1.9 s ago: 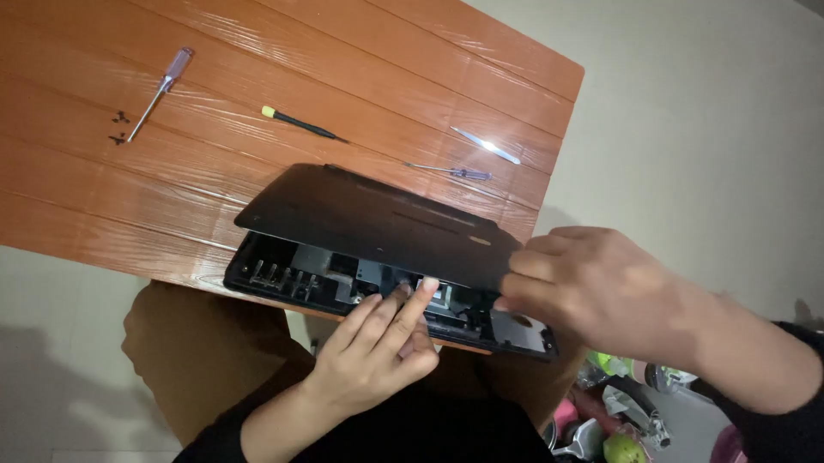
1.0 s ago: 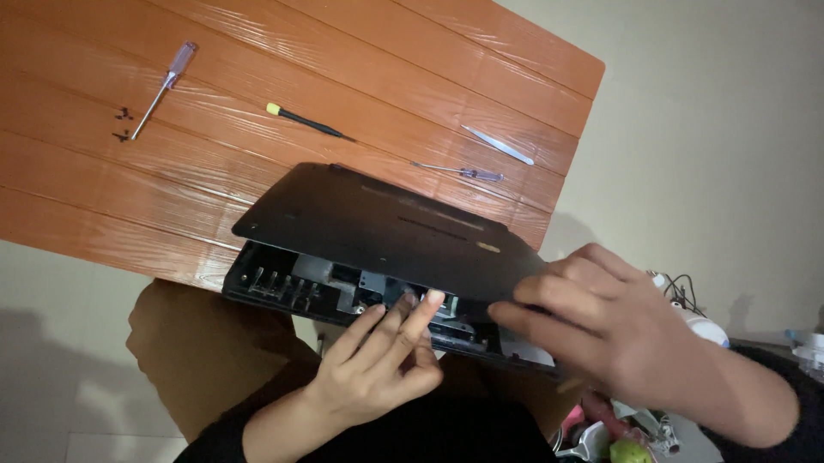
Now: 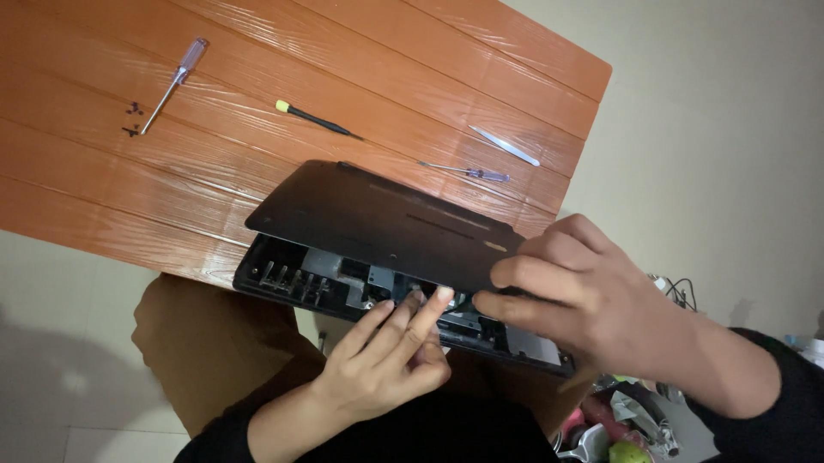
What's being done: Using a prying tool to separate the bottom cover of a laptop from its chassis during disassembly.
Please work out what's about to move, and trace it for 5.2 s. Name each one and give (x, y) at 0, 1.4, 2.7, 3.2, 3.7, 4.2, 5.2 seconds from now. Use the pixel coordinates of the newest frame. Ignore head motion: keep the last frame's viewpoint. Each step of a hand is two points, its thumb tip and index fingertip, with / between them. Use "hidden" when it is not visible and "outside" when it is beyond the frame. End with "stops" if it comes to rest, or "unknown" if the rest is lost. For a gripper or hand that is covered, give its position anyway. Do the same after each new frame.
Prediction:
black laptop: (399, 258) (398, 265) (401, 278) (401, 278) (403, 277) (400, 271) (354, 270)
black prying tool: hidden (536, 266) (540, 250) (546, 241) (547, 238) (535, 248) (416, 234)
left hand: (424, 325)/(423, 346) (423, 326)/(416, 341) (466, 354)/(489, 342) (463, 352)/(487, 348) (466, 354)/(487, 346) (445, 333)/(469, 316) (432, 321)/(437, 315)
right hand: (518, 348)/(482, 306) (528, 309)/(529, 278) (534, 293)/(529, 266) (542, 279)/(535, 259) (544, 283)/(538, 261) (535, 296)/(523, 269) (429, 290)/(420, 250)

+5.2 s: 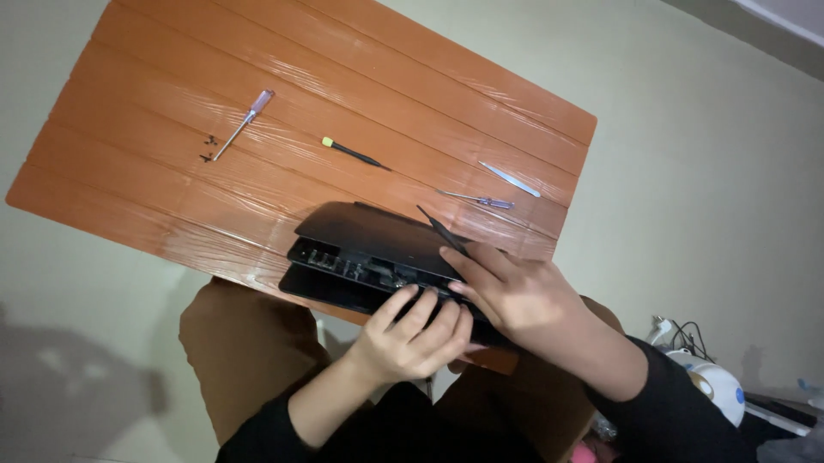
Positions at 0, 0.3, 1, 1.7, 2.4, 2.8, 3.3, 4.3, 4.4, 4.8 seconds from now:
black laptop: (397, 268) (408, 267) (413, 269) (422, 276) (428, 278) (430, 276) (437, 276) stops
black prying tool: (449, 237) (453, 232) (462, 222) (466, 216) (464, 215) (469, 215) (517, 221) (503, 270) (498, 274) (494, 276)
left hand: (460, 315)/(465, 308) (475, 338)/(455, 290) (451, 319)/(420, 300) (435, 309)/(414, 311) (417, 300)/(420, 236) (424, 295)/(422, 235) (417, 294)/(422, 242) stops
right hand: (460, 284)/(453, 250) (466, 281)/(460, 246) (479, 260)/(470, 234) (481, 250)/(472, 231) (481, 248)/(471, 232) (479, 258)/(472, 235) (522, 260)/(509, 234) (501, 263)/(504, 241) (501, 263)/(502, 249) (498, 266)/(498, 255)

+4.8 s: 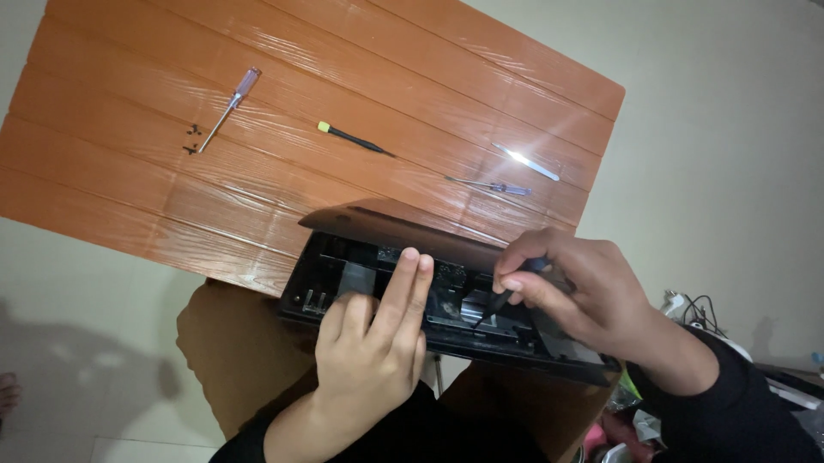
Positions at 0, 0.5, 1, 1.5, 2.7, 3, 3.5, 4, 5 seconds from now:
black laptop: (442, 293) (443, 294) (441, 295) (441, 296) (439, 297) (439, 297) (439, 297) (443, 297) (445, 274)
black prying tool: (502, 298) (502, 299) (501, 300) (501, 299) (501, 298) (501, 300) (509, 303) (510, 306) (587, 211)
left hand: (418, 314)/(418, 258) (415, 313)/(419, 258) (415, 313)/(418, 258) (415, 314)/(419, 260) (410, 315)/(415, 261) (413, 317)/(417, 263) (409, 319)/(414, 258) (413, 317)/(420, 259) (418, 297)/(428, 260)
right hand: (507, 287)/(507, 273) (507, 287)/(507, 275) (507, 290)/(507, 276) (506, 289)/(509, 276) (509, 285)/(511, 272) (510, 288)/(510, 276) (533, 310)/(520, 287) (523, 327)/(521, 305) (537, 290)/(552, 250)

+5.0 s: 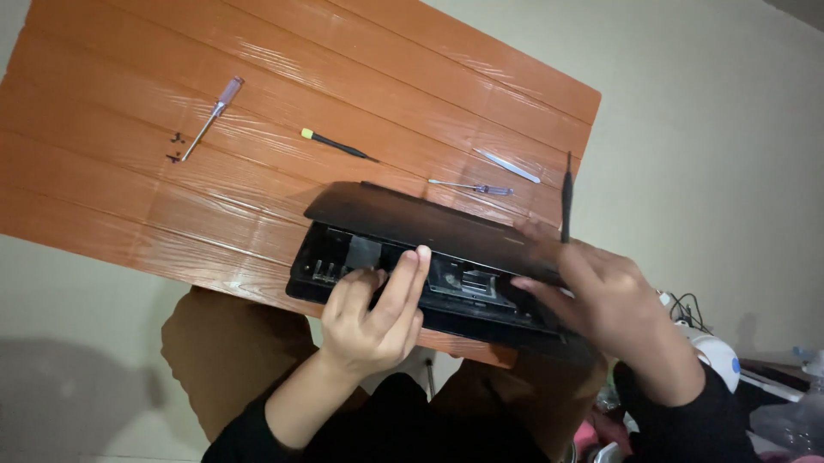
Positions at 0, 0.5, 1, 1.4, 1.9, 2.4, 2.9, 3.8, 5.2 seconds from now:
black laptop: (435, 268) (435, 270) (422, 302) (422, 302) (425, 299) (426, 300) (424, 294) stops
black prying tool: (566, 206) (558, 224) (537, 246) (536, 240) (534, 237) (538, 273) (543, 317) (477, 309) (437, 301)
left hand: (409, 290)/(419, 253) (402, 296)/(424, 260) (400, 328)/(398, 285) (425, 353)/(392, 316) (427, 351)/(392, 331) (430, 351)/(393, 326) (416, 336)/(385, 339) (420, 344)/(386, 335) (417, 343)/(387, 341)
right hand: (523, 282)/(536, 243) (524, 276)/(526, 253) (511, 304)/(523, 288) (509, 296)/(532, 288) (507, 308)/(520, 279) (589, 380)/(566, 330) (527, 332)/(523, 337) (513, 303)/(500, 313) (460, 271)/(456, 294)

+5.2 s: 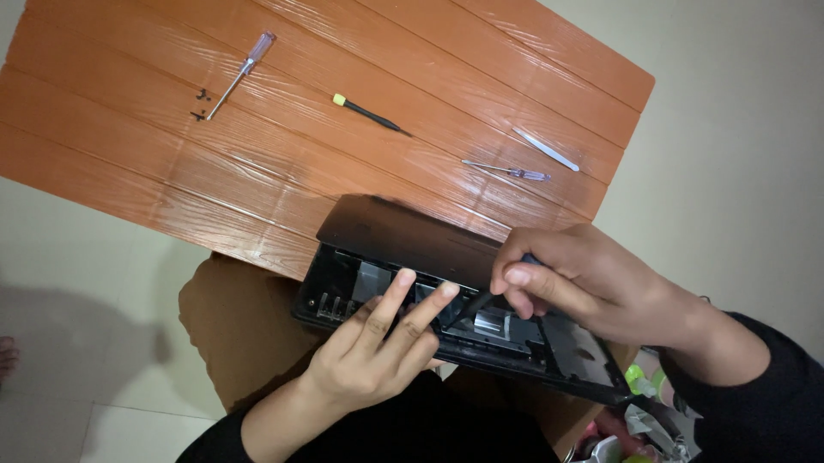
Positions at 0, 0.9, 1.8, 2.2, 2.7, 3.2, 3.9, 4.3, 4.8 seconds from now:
black prying tool: (480, 301) (468, 315) hidden hidden hidden hidden hidden hidden hidden
left hand: (448, 338)/(415, 332) (449, 337)/(415, 336) (447, 339)/(414, 341) (441, 329)/(416, 342) (444, 333)/(415, 342) (429, 320)/(413, 341) (426, 313)/(414, 342) (422, 311)/(411, 343) (437, 327)/(413, 339)
right hand: (511, 272)/(501, 295) (552, 319)/(489, 303) (520, 341)/(486, 315) (518, 336)/(484, 310) (506, 326)/(486, 309) (498, 327)/(487, 312) (505, 331)/(470, 314) (514, 333)/(481, 311) (501, 337)/(476, 326)

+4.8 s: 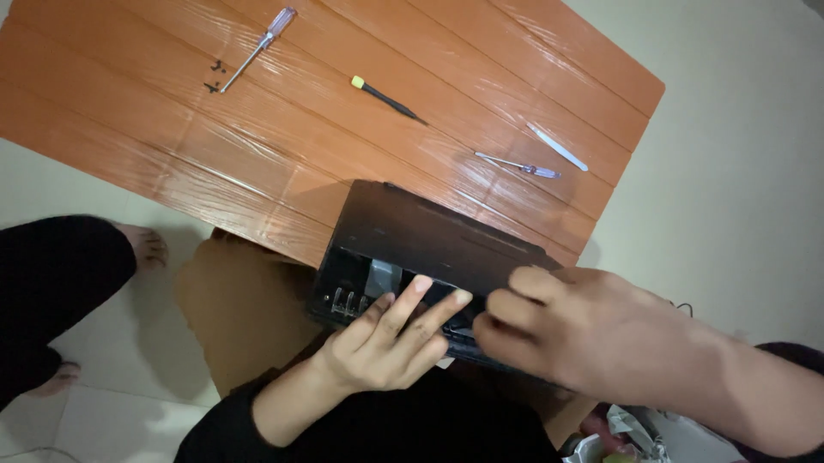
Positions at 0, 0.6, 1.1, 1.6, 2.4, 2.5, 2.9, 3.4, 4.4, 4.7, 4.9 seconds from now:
black laptop: (455, 280) (444, 279) (443, 279) (446, 283) (481, 367) (481, 376) (467, 387) (476, 381) (463, 384) (468, 389) (464, 393)
black prying tool: hidden hidden hidden hidden (633, 372) (658, 398) outside (584, 322) (560, 381) (560, 381) hidden
left hand: (448, 323)/(422, 333) (445, 336)/(444, 312) (443, 330)/(440, 318) (457, 342)/(427, 329) (447, 416)/(411, 360) (446, 425)/(409, 366) (446, 425)/(398, 379) (455, 413)/(403, 380) (434, 396)/(385, 394) (443, 405)/(392, 391) (448, 390)/(405, 367)
right hand: (516, 338)/(492, 325) (496, 344)/(483, 327) (509, 339)/(498, 326) (515, 380)/(500, 341) (574, 244)/(581, 229) (583, 247)/(585, 228) (627, 271)/(630, 261) (535, 202)/(551, 182) (648, 314)/(650, 312) (607, 433)/(611, 431) (544, 453)/(536, 427)

